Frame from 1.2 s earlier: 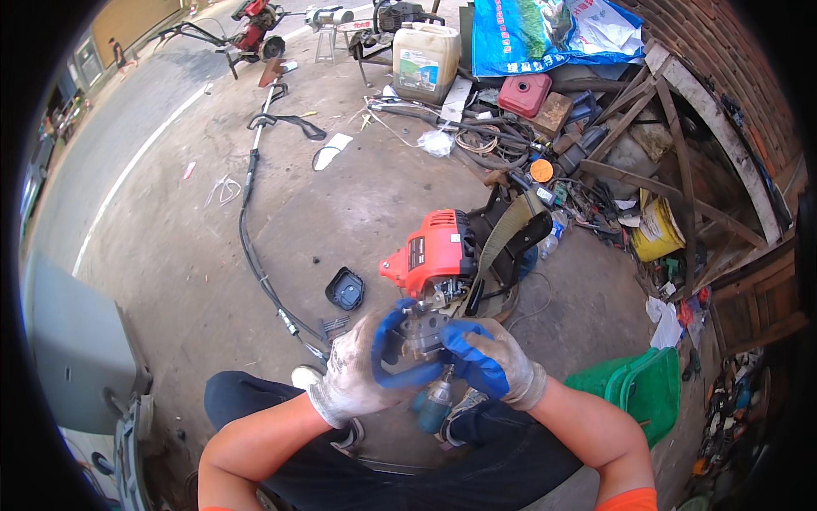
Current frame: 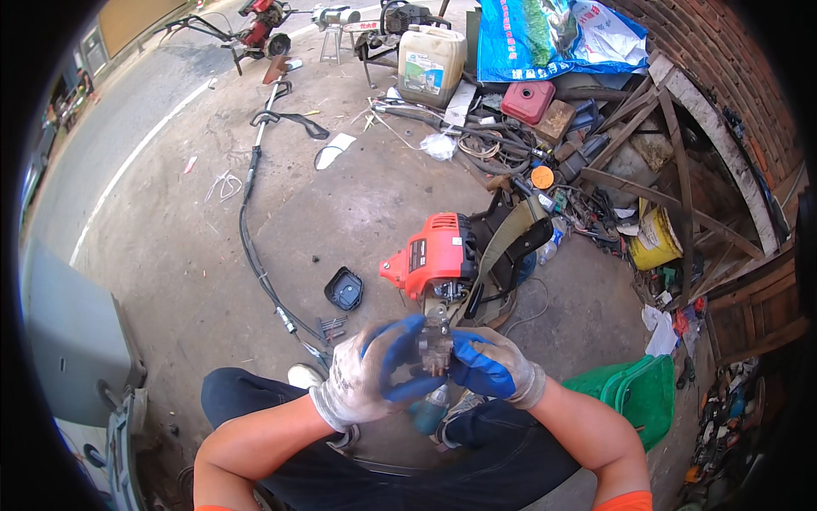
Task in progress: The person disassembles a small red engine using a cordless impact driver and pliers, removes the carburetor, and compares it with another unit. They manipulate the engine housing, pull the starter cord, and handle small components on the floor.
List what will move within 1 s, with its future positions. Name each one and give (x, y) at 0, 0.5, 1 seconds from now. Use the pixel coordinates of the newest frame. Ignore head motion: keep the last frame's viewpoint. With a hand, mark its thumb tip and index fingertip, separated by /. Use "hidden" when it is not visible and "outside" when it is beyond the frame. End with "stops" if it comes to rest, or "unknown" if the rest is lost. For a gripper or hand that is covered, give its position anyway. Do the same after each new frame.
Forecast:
right hand: (454, 343)/(426, 338) (433, 371)/(437, 338) (413, 370)/(453, 335)

